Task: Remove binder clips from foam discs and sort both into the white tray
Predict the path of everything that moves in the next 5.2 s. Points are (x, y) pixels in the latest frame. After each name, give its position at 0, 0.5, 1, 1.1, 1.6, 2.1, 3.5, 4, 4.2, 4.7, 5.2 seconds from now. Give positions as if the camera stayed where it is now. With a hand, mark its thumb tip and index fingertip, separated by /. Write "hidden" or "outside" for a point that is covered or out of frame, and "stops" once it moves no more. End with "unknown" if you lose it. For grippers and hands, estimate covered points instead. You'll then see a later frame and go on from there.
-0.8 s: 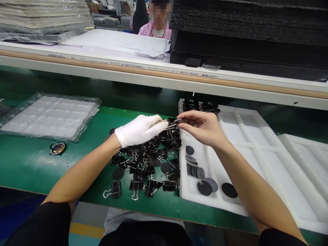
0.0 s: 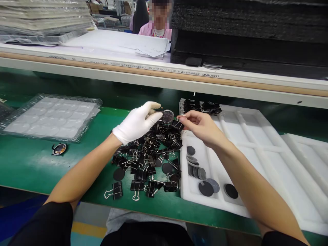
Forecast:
round part sandwiched between dark foam discs: (167, 117) (166, 117) (164, 117) (164, 117) (165, 121) (165, 123) (215, 113) (212, 114) hidden hidden hidden
black binder clip: hidden hidden hidden hidden hidden (160, 121) (209, 114) hidden hidden hidden hidden
black binder clip: (177, 125) (178, 114) (173, 123) (173, 123) (173, 123) (171, 124) (220, 112) hidden hidden hidden hidden
round black watch case with orange interior: (60, 149) (60, 149) (60, 149) (60, 149) (60, 149) (60, 149) (60, 149) (60, 149) (60, 149) (74, 156) (162, 123)
dark gray foam disc: (191, 150) (191, 150) (191, 150) (191, 150) (191, 150) (191, 150) (191, 150) (191, 150) (191, 150) (192, 153) (171, 126)
left hand: (161, 114)/(159, 107) (159, 115)/(159, 112) (158, 114)/(157, 110) (158, 114)/(157, 110) (159, 119)/(160, 115) (161, 121)/(162, 116) (160, 118)/(158, 118) (97, 106)/(100, 108) (35, 137)/(32, 139) (82, 157)/(67, 150) (165, 130)/(166, 102)
right hand: (177, 119)/(181, 121) (180, 120)/(178, 113) (173, 130)/(176, 121) (174, 129)/(176, 121) (174, 131)/(176, 121) (173, 132)/(175, 123) (220, 115)/(221, 112) (222, 114)/(225, 108) unknown

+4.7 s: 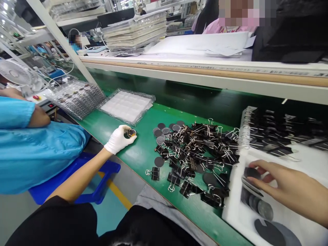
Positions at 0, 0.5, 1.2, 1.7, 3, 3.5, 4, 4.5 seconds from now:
round black watch case with orange interior: (131, 133) (222, 124) (255, 128) (239, 135) (227, 147) (225, 151) (225, 146) (226, 146)
dark gray foam disc: (252, 174) (238, 129) (256, 127) (240, 135) (226, 149) (225, 153) (226, 148) (227, 147)
left hand: (135, 136)/(128, 128) (224, 133)/(238, 102) (215, 134)/(209, 130) (198, 132)/(194, 133) (230, 136)/(201, 138) (227, 142)/(199, 137) (208, 131)/(194, 131) (211, 137)/(194, 132)
right hand: (249, 177)/(249, 171) (242, 129)/(243, 125) (252, 128)/(255, 127) (241, 135)/(241, 132) (225, 153)/(226, 144) (225, 156)/(224, 145) (225, 150)/(226, 143) (226, 148)/(227, 142)

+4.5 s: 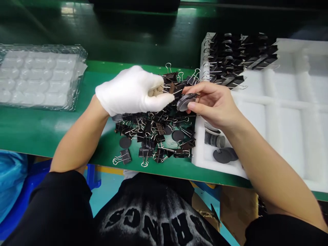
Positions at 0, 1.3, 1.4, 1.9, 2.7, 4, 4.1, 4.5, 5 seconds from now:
round black watch case with orange interior: (187, 101) (199, 88) (200, 86) (203, 84) (182, 88) (179, 77) stops
dark gray foam disc: (187, 103) (200, 89) (201, 87) (204, 84) (182, 88) (179, 77) stops
black binder clip: (174, 90) (180, 89) (181, 87) (192, 85) (173, 84) (169, 74) stops
left hand: (168, 96)/(146, 96) (169, 97)/(146, 97) (169, 95)/(145, 96) (178, 98)/(154, 102) (174, 69)/(155, 88) (175, 47)/(157, 75) (172, 44)/(156, 74) (171, 41)/(156, 74) (171, 37)/(157, 72)
right hand: (187, 105)/(186, 96) (199, 90)/(200, 83) (201, 88)/(202, 80) (202, 87)/(205, 75) (180, 102)/(184, 87) (196, 88)/(199, 81) (195, 89)/(199, 82) (200, 84)/(196, 78) (205, 84)/(206, 78)

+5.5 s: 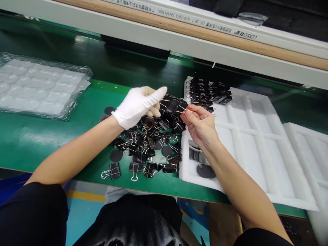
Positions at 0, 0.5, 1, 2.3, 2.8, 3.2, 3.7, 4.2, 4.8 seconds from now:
round black watch case with orange interior: (173, 105) (176, 102) (175, 103) (172, 107) (170, 107) (170, 108) (171, 108) (195, 96) (196, 95)
dark gray foam disc: (173, 105) (176, 102) (175, 103) (172, 107) (170, 107) (170, 108) (171, 108) (195, 96) (196, 95)
black binder clip: (167, 103) (167, 100) (168, 100) (166, 104) (164, 104) (165, 106) (165, 105) (191, 88) (192, 87)
black binder clip: (180, 107) (185, 104) (181, 106) (179, 110) (179, 109) (178, 111) (179, 110) (200, 100) (200, 100)
left hand: (171, 85)/(158, 101) (165, 82)/(163, 94) (166, 96)/(162, 92) (167, 94)/(163, 97) (165, 93)/(162, 97) (163, 98)/(162, 98) (166, 97)/(163, 99) (152, 52)/(163, 52) (158, 60)/(164, 58)
right hand: (185, 111)/(188, 107) (185, 111)/(193, 104) (183, 111)/(186, 98) (182, 111)/(182, 105) (183, 111)/(181, 105) (182, 113)/(180, 106) (183, 111)/(181, 106) (203, 100)/(199, 100) (205, 99)/(200, 101)

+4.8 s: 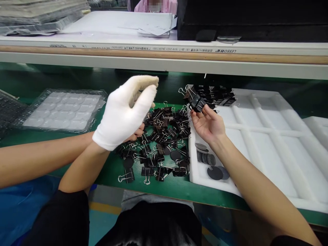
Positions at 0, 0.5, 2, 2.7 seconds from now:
round black watch case with orange interior: (196, 101) (214, 104) (223, 103) (230, 108)
dark gray foam disc: (196, 101) (214, 104) (223, 103) (230, 108)
left hand: (155, 86)/(159, 82) (161, 98)/(164, 91) (161, 105)/(163, 104) (116, 109)/(127, 108)
right hand: (203, 104)/(201, 106) (221, 92)/(212, 97) (228, 106)/(225, 98) (244, 101)/(238, 98)

